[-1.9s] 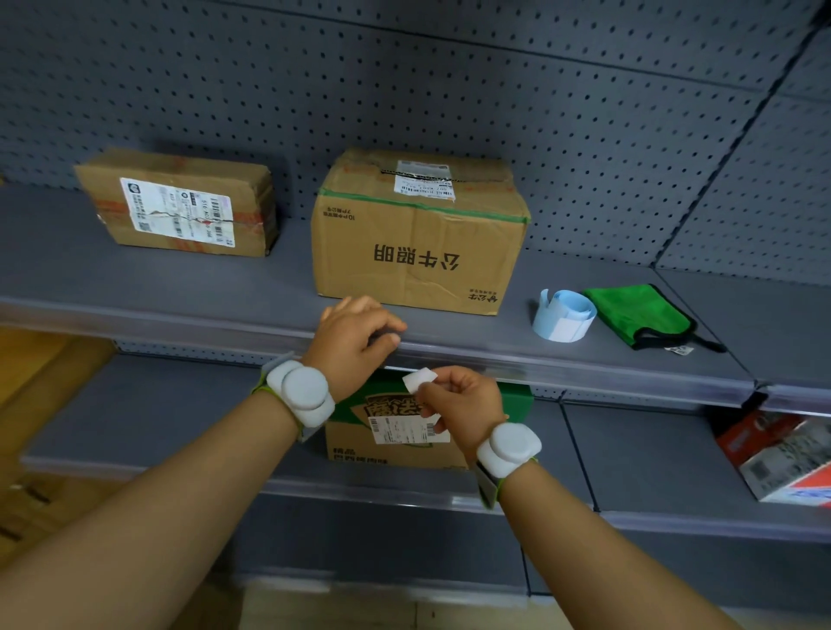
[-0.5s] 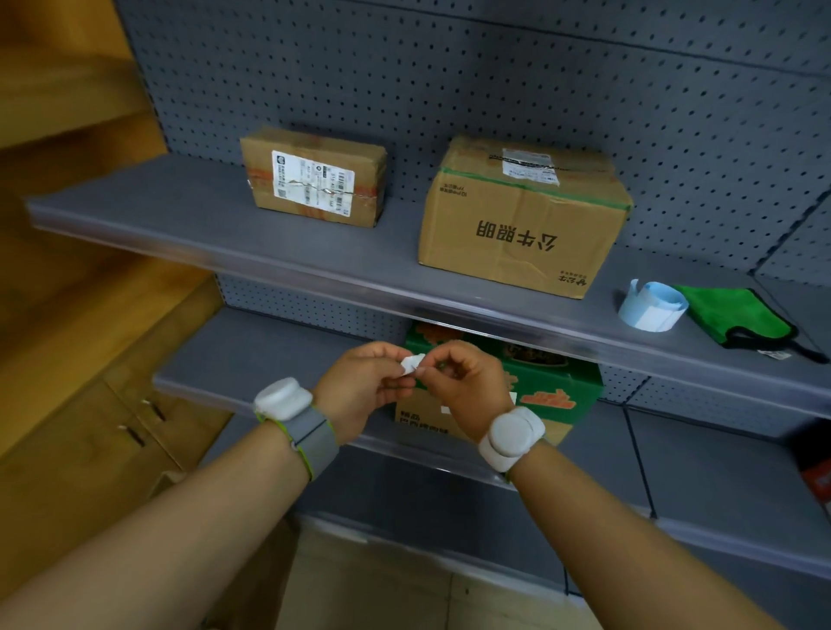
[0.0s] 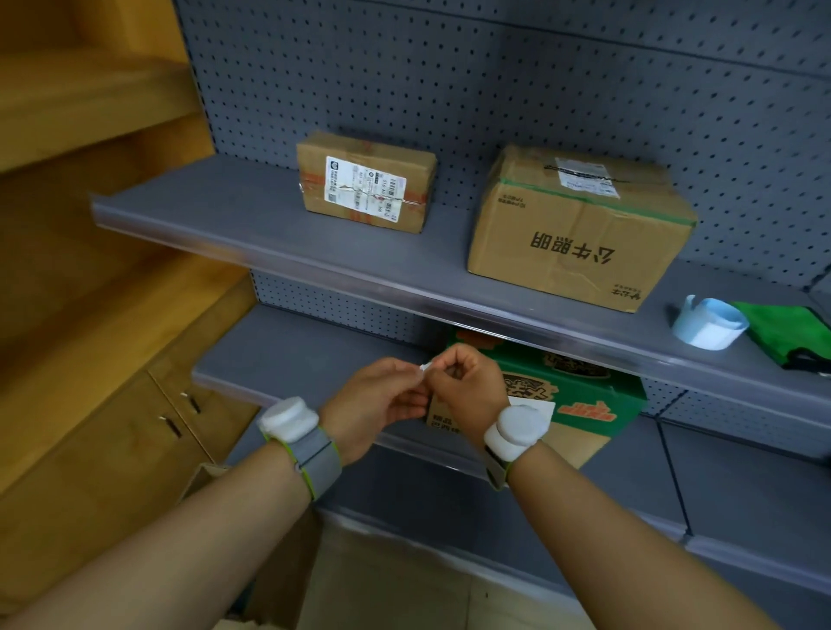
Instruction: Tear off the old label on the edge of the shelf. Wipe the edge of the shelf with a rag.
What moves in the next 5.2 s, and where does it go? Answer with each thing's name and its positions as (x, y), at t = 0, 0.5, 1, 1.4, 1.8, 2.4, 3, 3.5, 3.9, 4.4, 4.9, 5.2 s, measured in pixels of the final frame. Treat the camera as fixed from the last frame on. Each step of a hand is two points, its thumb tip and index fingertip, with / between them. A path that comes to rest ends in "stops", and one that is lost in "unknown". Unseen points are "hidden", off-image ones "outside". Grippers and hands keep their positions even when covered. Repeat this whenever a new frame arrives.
small creased white label: (425, 368) (327, 373) (291, 398) (265, 417) (219, 466) (206, 521) hidden hidden hidden hidden hidden hidden
green rag with black trim: (788, 334) (788, 334) (788, 334) (788, 334) (788, 334) (788, 334) (788, 334) (788, 334) (788, 334) (788, 334) (772, 328) (788, 333)
left hand: (420, 369)/(428, 376) (325, 371)/(326, 376) (296, 401)/(286, 377) (259, 415)/(261, 416) (219, 467)/(209, 469) (200, 528)/(188, 526) (201, 457)/(196, 460) (284, 335)/(269, 345) (493, 309)/(499, 315) outside (803, 333)/(798, 333) (814, 322)/(771, 310)
right hand: (427, 373)/(432, 375) (364, 362)/(358, 361) (300, 401)/(294, 393) (272, 417)/(268, 410) (245, 468)/(234, 459) (249, 521)/(239, 517) (239, 464)/(229, 457) (305, 369)/(299, 355) (516, 328)/(517, 320) outside (806, 329)/(820, 315) (783, 333)/(808, 335)

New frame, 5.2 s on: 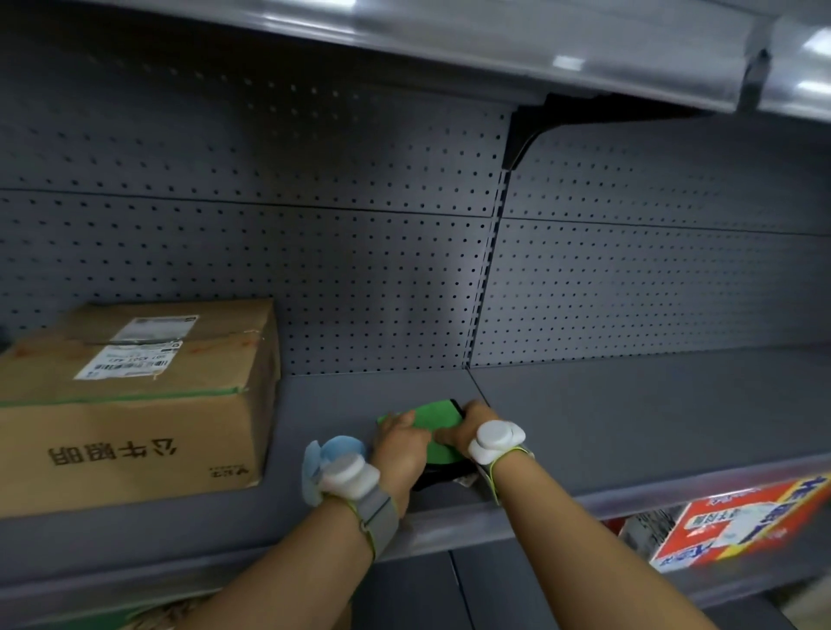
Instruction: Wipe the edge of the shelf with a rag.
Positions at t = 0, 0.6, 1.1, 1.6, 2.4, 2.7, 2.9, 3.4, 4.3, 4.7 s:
green rag with black trim: (435, 433) (417, 366) (212, 508) (185, 563) (27, 582) (23, 582) (96, 568) (197, 552) (14, 588) (28, 578)
left hand: (430, 428)/(416, 414) (410, 355)/(399, 343) (181, 521)/(173, 499) outside/(86, 534) outside/(7, 567) outside outside/(26, 554) outside/(28, 549) outside/(0, 572) outside/(3, 570)
right hand: (428, 437)/(460, 422) (428, 364)/(426, 344) (227, 482)/(237, 438) (174, 600)/(206, 510) outside/(57, 533) outside/(63, 535) (55, 628)/(130, 525) (163, 613)/(226, 511) outside/(49, 538) outside/(71, 541)

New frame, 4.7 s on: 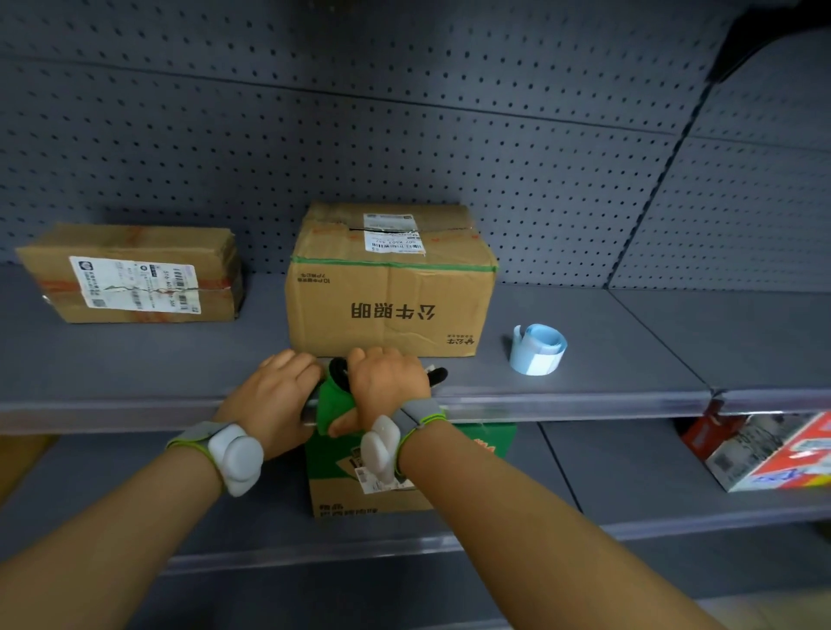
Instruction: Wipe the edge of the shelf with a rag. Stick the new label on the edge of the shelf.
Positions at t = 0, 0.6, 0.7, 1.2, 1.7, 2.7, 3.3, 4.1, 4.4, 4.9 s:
green rag with black trim: (336, 396) (391, 396) (395, 396) (443, 394) (467, 384) (634, 294) (594, 325) stops
smooth white rectangular label: hidden hidden hidden hidden hidden hidden hidden (547, 345) (554, 342) (565, 333)
left hand: (313, 423)/(317, 389) (310, 430)/(326, 379) (309, 431)/(327, 379) (306, 427)/(328, 379) (350, 425)/(353, 374) (606, 282)/(592, 288) (545, 289)/(558, 296) (523, 333)/(529, 340) (533, 329)/(546, 333) (528, 325)/(547, 336)
right hand: (331, 430)/(365, 373) (383, 425)/(417, 372) (388, 426)/(421, 373) (434, 424)/(459, 369) (467, 375)/(481, 346) (658, 302)/(674, 291) (597, 304)/(595, 294) (550, 336)/(529, 326) (552, 333)/(534, 323) (568, 328)/(561, 330)

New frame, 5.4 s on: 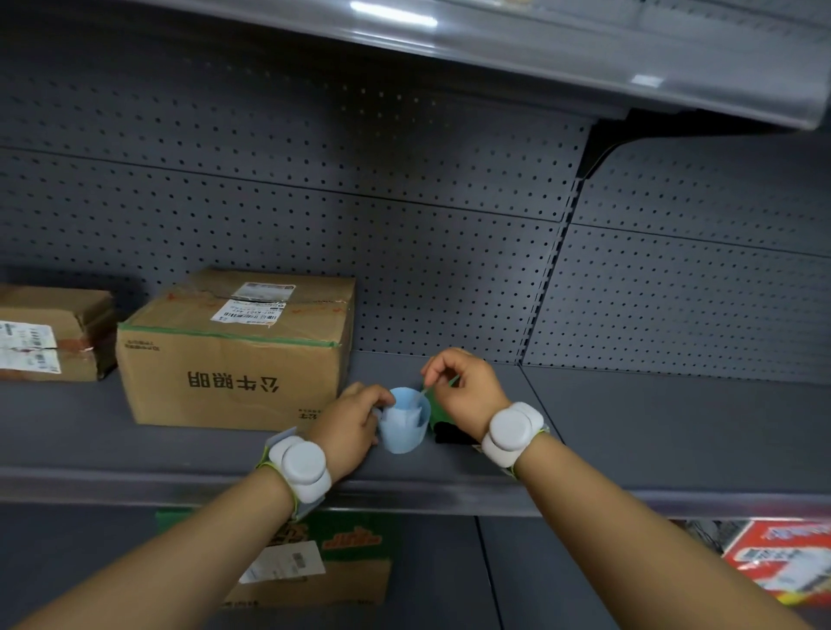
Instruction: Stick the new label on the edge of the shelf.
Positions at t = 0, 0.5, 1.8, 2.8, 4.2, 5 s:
smooth white rectangular label: (426, 388) (325, 397) (315, 442) (240, 473) (208, 500) (211, 496)
left hand: (369, 413)/(392, 404) (326, 487)/(339, 503) (286, 507)/(302, 513) (149, 490)/(154, 496) (192, 491)/(181, 513) (200, 479)/(179, 510)
right hand: (446, 391)/(429, 385) (352, 388)/(328, 382) (338, 441)/(337, 393) (265, 483)/(289, 428) (226, 497)/(233, 512) (225, 492)/(228, 511)

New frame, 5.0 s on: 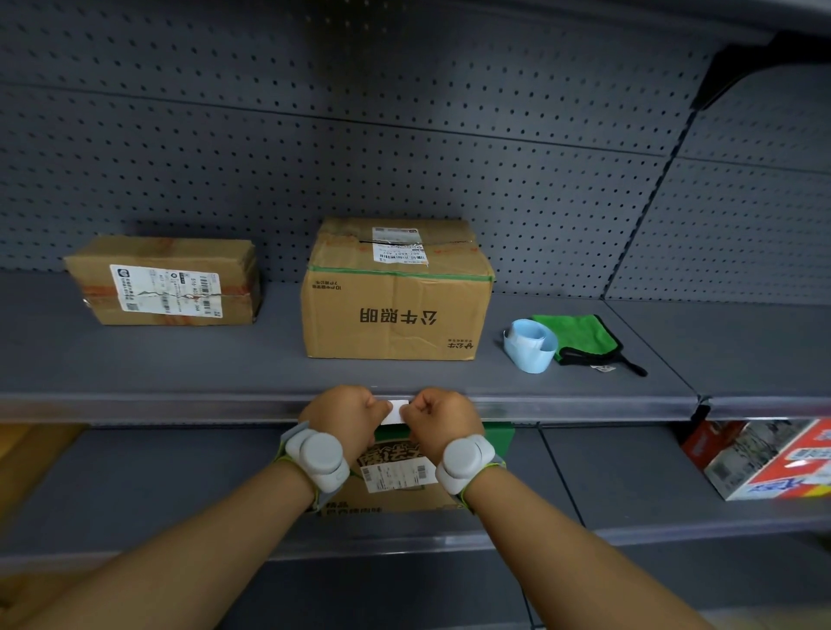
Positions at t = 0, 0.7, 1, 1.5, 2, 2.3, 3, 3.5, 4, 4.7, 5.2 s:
left hand: (389, 398)/(373, 423) (385, 396)/(374, 425) (385, 396)/(375, 426) (382, 397)/(371, 423) (380, 387)/(358, 420) (393, 391)/(362, 414) (387, 403)/(399, 415) (364, 397)/(374, 409) (351, 401)/(361, 419) (374, 394)/(379, 413) (383, 405)/(393, 419)
right hand: (406, 408)/(411, 423) (408, 407)/(411, 421) (408, 405)/(412, 422) (409, 403)/(413, 418) (419, 403)/(433, 427) (407, 395)/(429, 423) (407, 407)/(398, 422) (405, 412)/(402, 427) (383, 411)/(372, 421) (392, 416)/(383, 423) (410, 419)/(400, 429)

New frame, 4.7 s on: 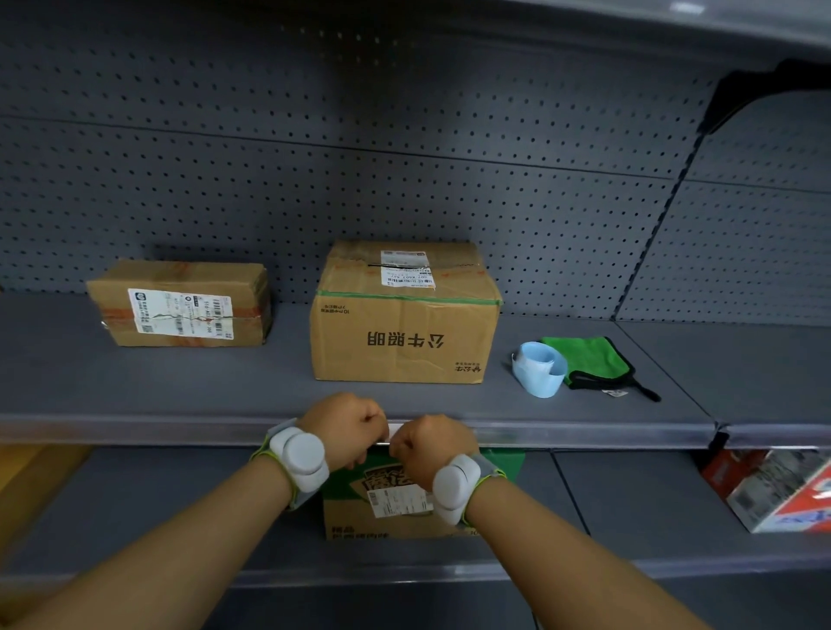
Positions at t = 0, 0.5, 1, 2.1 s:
left hand: (380, 419)/(385, 439) (389, 430)/(399, 445) (356, 433)/(366, 453) (362, 413)/(375, 430)
right hand: (398, 441)/(390, 448) (416, 445)/(406, 454) (387, 446)/(380, 458) (383, 450)/(378, 461)

